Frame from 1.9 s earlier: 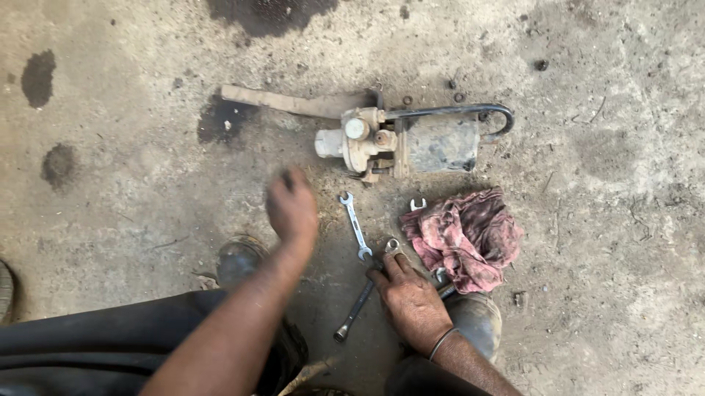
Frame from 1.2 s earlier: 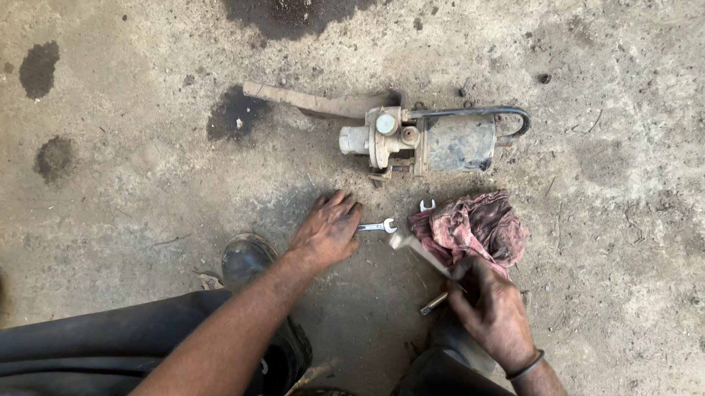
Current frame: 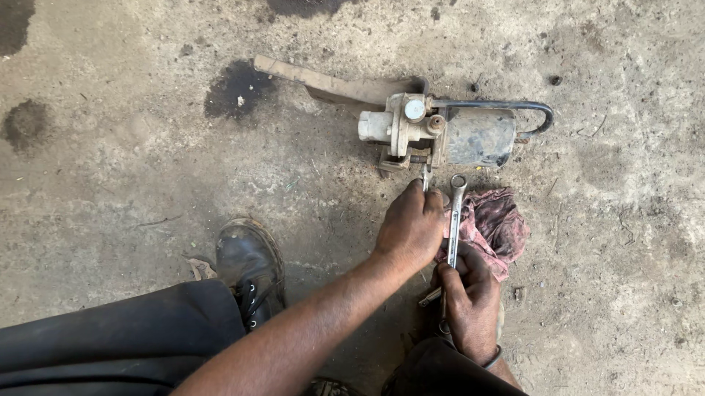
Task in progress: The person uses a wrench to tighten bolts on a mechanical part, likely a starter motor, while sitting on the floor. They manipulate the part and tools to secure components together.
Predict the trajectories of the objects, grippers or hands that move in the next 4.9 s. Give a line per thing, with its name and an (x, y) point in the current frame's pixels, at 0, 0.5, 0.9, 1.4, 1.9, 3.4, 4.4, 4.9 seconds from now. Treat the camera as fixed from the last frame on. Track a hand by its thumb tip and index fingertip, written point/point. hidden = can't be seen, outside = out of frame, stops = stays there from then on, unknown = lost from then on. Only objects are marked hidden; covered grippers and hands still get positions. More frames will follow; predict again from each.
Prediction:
small open-end wrench: (425, 185) (424, 186) (427, 198) (415, 189) (428, 186) (442, 234) (428, 180) (429, 169)
long ring spanner: (452, 255) (448, 246) (455, 241) (459, 245) (455, 253) (490, 261) (467, 243) (462, 226)
left hand: (436, 199)/(425, 193) (428, 187)/(421, 184) (435, 198)/(432, 202) (416, 209)/(425, 201) (424, 200)/(444, 194) (433, 230)/(431, 210) (424, 181)/(432, 188) (425, 172)/(434, 184)
right hand: (448, 268)/(452, 248) (443, 259)/(445, 243) (450, 245)/(445, 244) (454, 245)/(448, 248) (448, 258)/(454, 248) (468, 257)/(471, 253) (457, 244)/(451, 245) (458, 239)/(474, 207)

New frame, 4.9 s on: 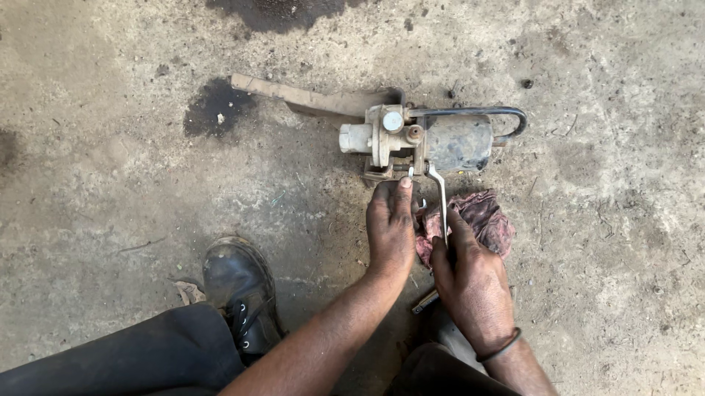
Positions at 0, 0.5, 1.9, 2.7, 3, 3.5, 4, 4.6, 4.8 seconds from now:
dusty metal motor assembly with bracket and pipe: (414, 135) (414, 135) (407, 133) (383, 130) stops
small open-end wrench: (410, 176) (408, 171) (405, 183) (391, 179) (391, 177) (394, 175) (394, 166) (388, 177) (390, 177)
long ring spanner: (445, 229) (437, 214) (434, 216) (424, 212) (427, 203) (427, 208) (414, 219) (423, 215) (433, 215)
left hand: (406, 178)/(415, 189) (401, 177)/(419, 194) (429, 168)/(425, 203) (410, 162)/(412, 192) (412, 159)/(416, 190) (413, 160)/(415, 190) (418, 157)/(421, 186) (412, 167)/(413, 193) (413, 164)/(413, 190)
right hand: (442, 241)/(455, 209) (432, 244)/(453, 205) (421, 260)/(451, 223) (414, 243)/(432, 204) (427, 237)/(446, 196) (420, 237)/(439, 194) (410, 229)/(440, 187) (420, 239)/(431, 205) (429, 239)/(433, 204)

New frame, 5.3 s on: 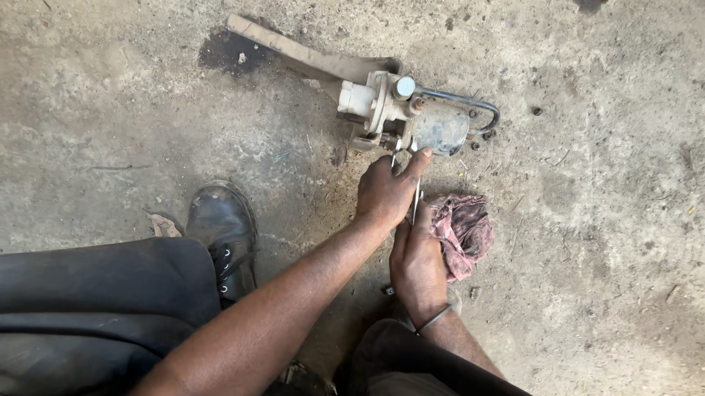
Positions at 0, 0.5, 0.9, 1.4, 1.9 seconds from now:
dusty metal motor assembly with bracket and pipe: (409, 111) (413, 110) (409, 112) (397, 110) (392, 112)
right hand: (406, 224)/(422, 204) (406, 225)/(424, 206) (408, 231)/(430, 201) (400, 235)/(424, 206) (410, 258)/(422, 213)

